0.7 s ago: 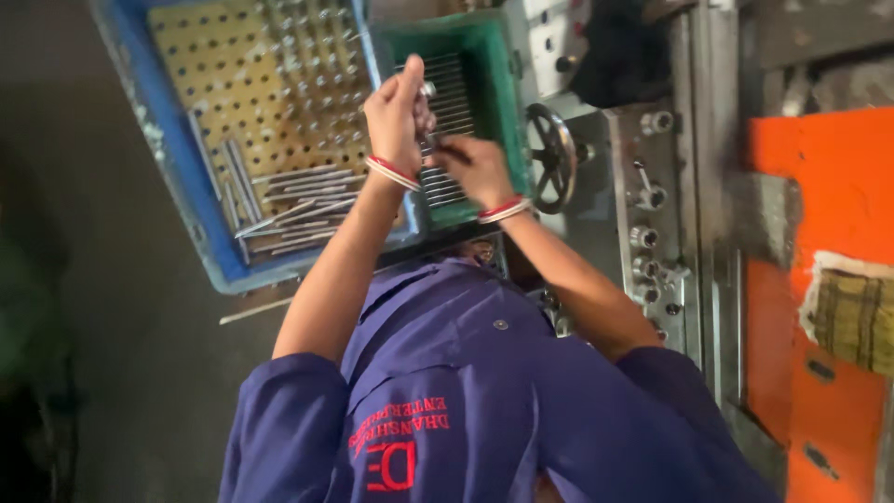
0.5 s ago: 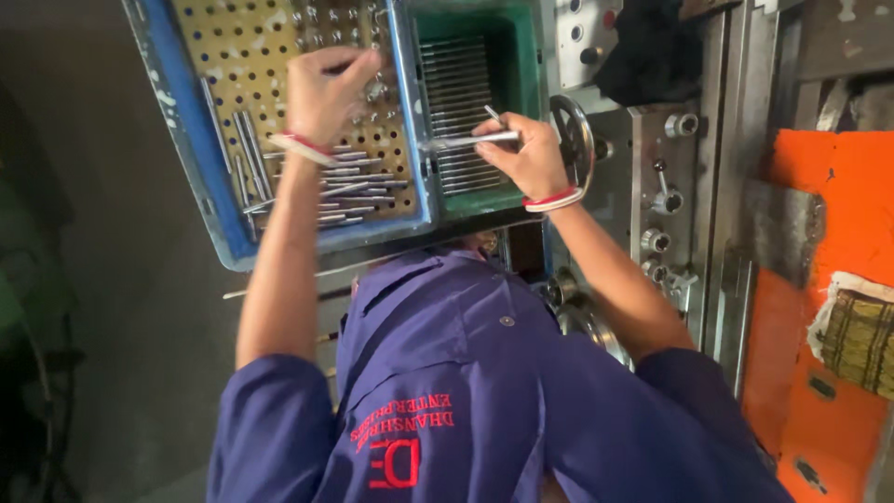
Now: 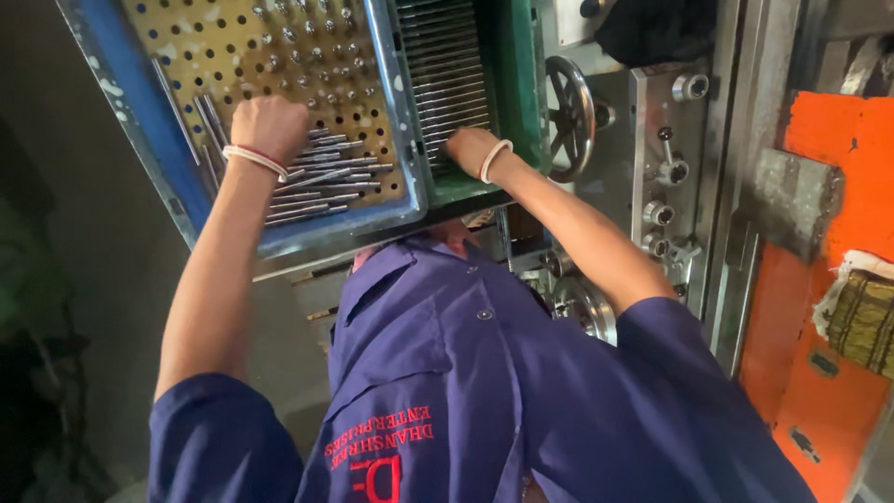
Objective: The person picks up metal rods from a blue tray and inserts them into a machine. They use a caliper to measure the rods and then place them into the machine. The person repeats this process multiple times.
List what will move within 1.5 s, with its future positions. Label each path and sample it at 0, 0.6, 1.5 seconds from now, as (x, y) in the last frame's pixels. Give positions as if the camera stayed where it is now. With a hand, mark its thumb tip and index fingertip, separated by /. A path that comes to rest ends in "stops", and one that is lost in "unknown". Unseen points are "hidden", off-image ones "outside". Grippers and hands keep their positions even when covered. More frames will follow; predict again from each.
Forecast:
shiny steel rod: hidden (364, 149) (625, 138)
metal machine lever with black knob: (668, 151) (778, 172) (840, 152)
left hand: (291, 131)/(286, 130) (387, 147)/(374, 139) (634, 140)/(614, 135)
right hand: (455, 150)/(454, 153) (726, 164)/(740, 156) (756, 123)/(770, 124)

